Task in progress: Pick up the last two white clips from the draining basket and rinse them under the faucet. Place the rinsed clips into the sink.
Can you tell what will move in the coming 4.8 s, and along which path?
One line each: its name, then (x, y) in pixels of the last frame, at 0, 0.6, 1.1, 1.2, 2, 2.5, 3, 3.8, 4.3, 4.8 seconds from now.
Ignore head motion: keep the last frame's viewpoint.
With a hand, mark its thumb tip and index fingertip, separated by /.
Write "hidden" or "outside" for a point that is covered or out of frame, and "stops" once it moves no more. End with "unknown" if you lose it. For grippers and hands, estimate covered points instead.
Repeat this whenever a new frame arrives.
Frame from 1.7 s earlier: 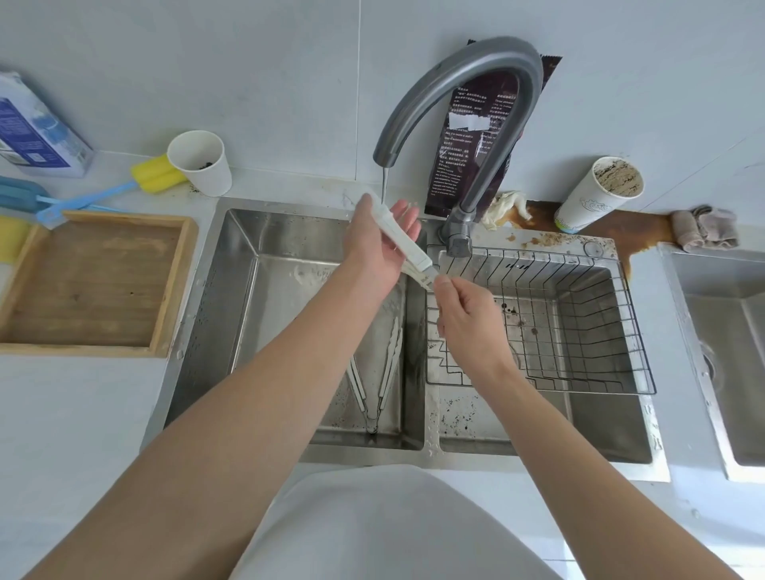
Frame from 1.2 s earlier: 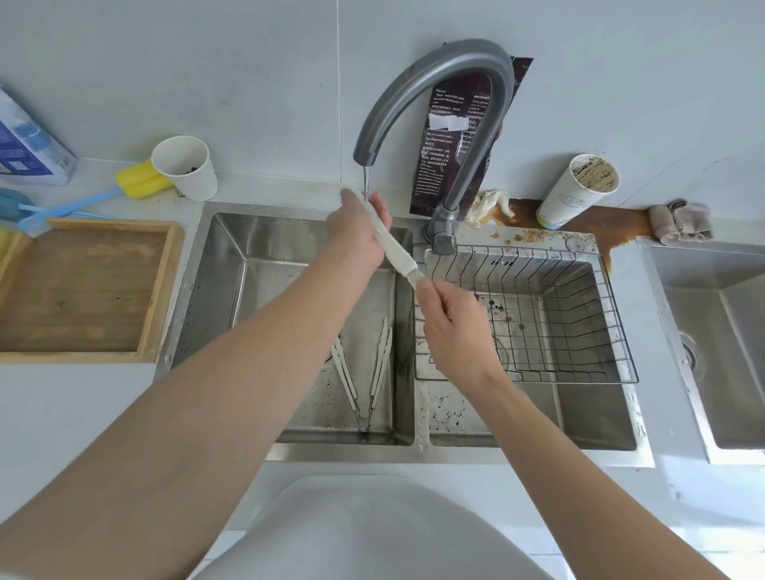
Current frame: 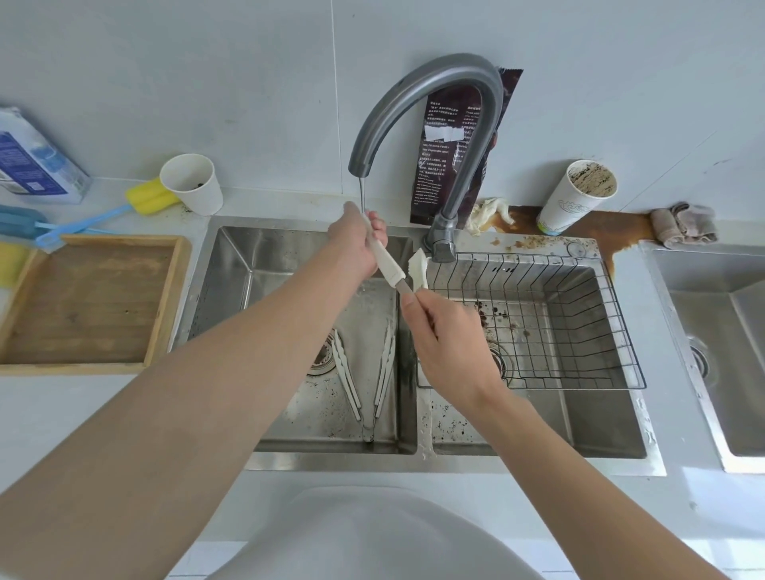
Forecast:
white tongs: (399, 265) (420, 256) (419, 246) (408, 249) (393, 260) (398, 253) (398, 271) (365, 340) (364, 329) (357, 331)
left hand: (357, 203)/(374, 216) (368, 235)/(376, 233) (374, 246)/(381, 238) (367, 240)/(375, 236) (348, 227)/(348, 224) (359, 228)/(363, 230) (372, 256)/(375, 255) (335, 321)/(330, 314) (336, 310)/(342, 312) (332, 318)/(317, 288)
right hand: (405, 291)/(421, 335) (433, 295)/(436, 311) (434, 289)/(430, 297) (418, 298)/(418, 309) (398, 318)/(404, 331) (403, 315)/(405, 325) (405, 323)/(406, 333) (386, 353)/(395, 315) (380, 344)/(380, 332) (376, 336)/(386, 312)

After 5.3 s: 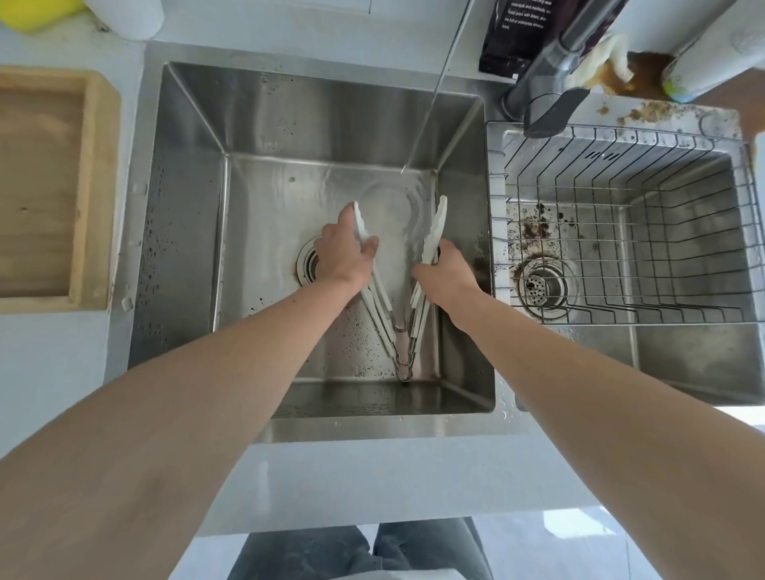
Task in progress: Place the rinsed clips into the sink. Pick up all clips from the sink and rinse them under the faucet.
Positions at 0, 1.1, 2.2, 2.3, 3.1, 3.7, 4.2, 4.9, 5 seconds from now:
white tongs: (399, 268) (383, 286) (386, 289) (384, 289) (387, 292) (384, 198) (388, 58) (407, 39) (414, 40)
nested bunch of white tongs: (398, 313) (398, 313) (393, 317) (393, 316) (391, 312) (391, 231) (399, 97) (430, 78) (439, 80)
left hand: (372, 237)/(352, 202) (365, 253)/(338, 222) (368, 278)/(332, 232) (370, 276)/(332, 232) (369, 286)/(338, 235) (351, 192)/(338, 187) (372, 108)/(374, 110) (407, 112)/(407, 108) (411, 114)/(410, 112)
right hand: (418, 267)/(423, 251) (407, 276)/(410, 244) (413, 287)/(419, 244) (414, 295)/(410, 244) (408, 300)/(425, 284) (404, 221)/(416, 202) (412, 63)/(420, 56) (443, 47)/(447, 23) (451, 55)/(451, 31)

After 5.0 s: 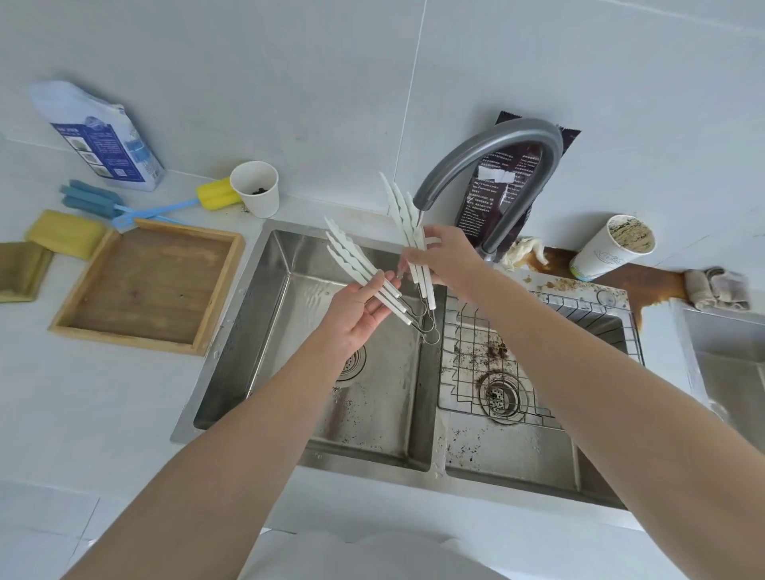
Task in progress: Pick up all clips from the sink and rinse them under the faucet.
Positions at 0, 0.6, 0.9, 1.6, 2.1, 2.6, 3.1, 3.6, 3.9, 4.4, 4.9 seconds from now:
white tongs: (390, 251) (394, 255) (422, 262) (465, 266) (454, 266) (452, 264) (458, 237) (449, 221) (439, 239) (411, 273) (387, 290)
nested bunch of white tongs: (394, 271) (397, 278) (428, 288) (470, 290) (457, 288) (456, 287) (461, 258) (452, 242) (441, 262) (414, 296) (390, 315)
left hand: (385, 280)/(386, 279) (383, 277)/(384, 271) (408, 271)/(401, 263) (444, 220)/(439, 226) (424, 210)/(424, 209) (425, 226)/(423, 227) (437, 272)/(436, 262) (428, 240)/(428, 234) (424, 268)/(421, 259) (397, 302)/(396, 293) (377, 319)/(376, 310)
right hand: (404, 260)/(409, 247) (413, 265)/(414, 253) (440, 275)/(443, 264) (480, 288)/(484, 274) (470, 287)/(475, 271) (469, 277)/(475, 266) (474, 253)/(477, 247) (462, 240)/(464, 236) (452, 260)/(455, 255) (433, 289)/(433, 280) (487, 283)/(463, 293)

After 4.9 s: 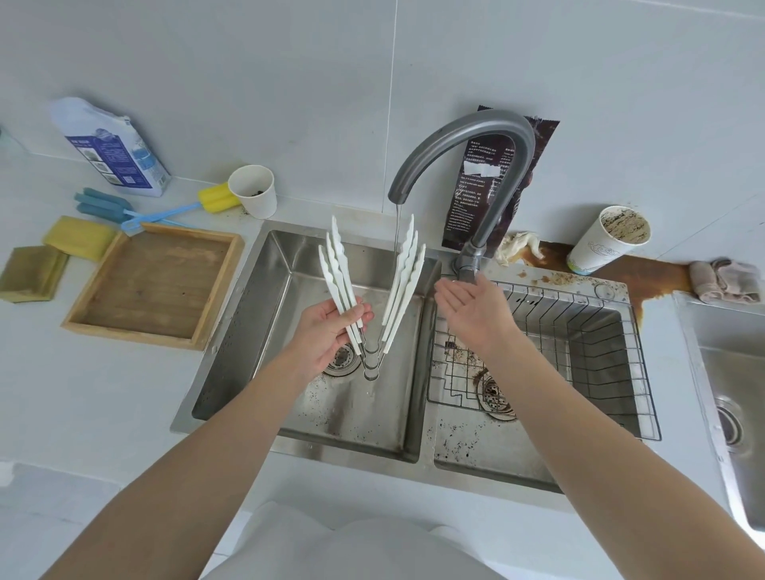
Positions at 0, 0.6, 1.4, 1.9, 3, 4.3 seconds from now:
white tongs: (373, 285) (364, 285) (364, 313) (362, 327) (368, 319) (336, 322)
nested bunch of white tongs: (373, 307) (365, 308) (363, 334) (360, 348) (367, 338) (335, 339)
left hand: (362, 313)/(363, 304) (354, 315)/(355, 305) (354, 325)/(357, 326) (353, 338)/(355, 337) (358, 331)/(358, 332) (325, 331)/(326, 331)
right hand: (471, 275)/(451, 287) (485, 254)/(470, 269) (377, 330)/(377, 326) (374, 346)/(376, 342) (380, 340)/(383, 338) (349, 335)/(353, 334)

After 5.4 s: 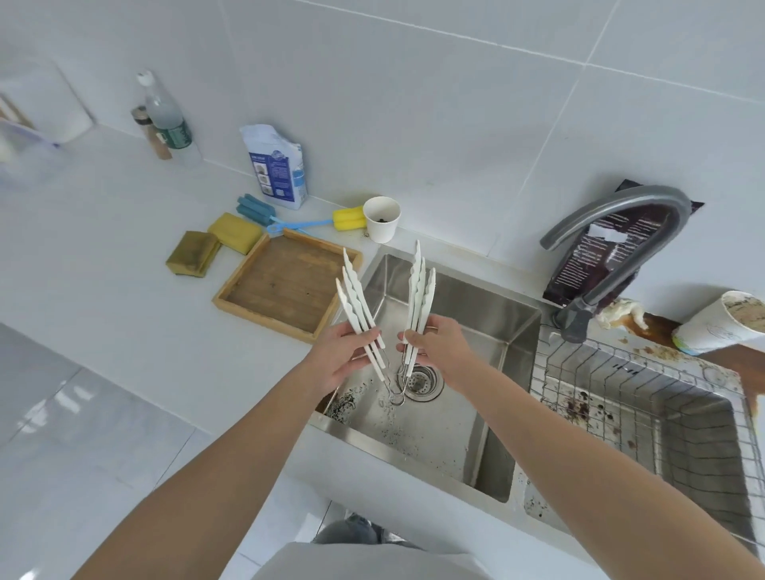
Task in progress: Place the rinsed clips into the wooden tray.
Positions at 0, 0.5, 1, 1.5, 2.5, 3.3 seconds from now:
white tongs: (390, 313) (329, 301) (283, 266) (293, 271) (288, 268) (292, 282)
nested bunch of white tongs: (391, 335) (334, 325) (286, 284) (297, 287) stops
left hand: (378, 336)/(379, 329) (319, 325)/(313, 318) (273, 286)/(273, 283) (285, 289)/(282, 289) (263, 246)/(243, 226) (269, 256)/(260, 242)
right hand: (406, 338)/(408, 329) (350, 324)/(350, 316) (303, 284)/(304, 279) (309, 280)/(316, 274) (300, 234)/(312, 216) (301, 248)/(309, 236)

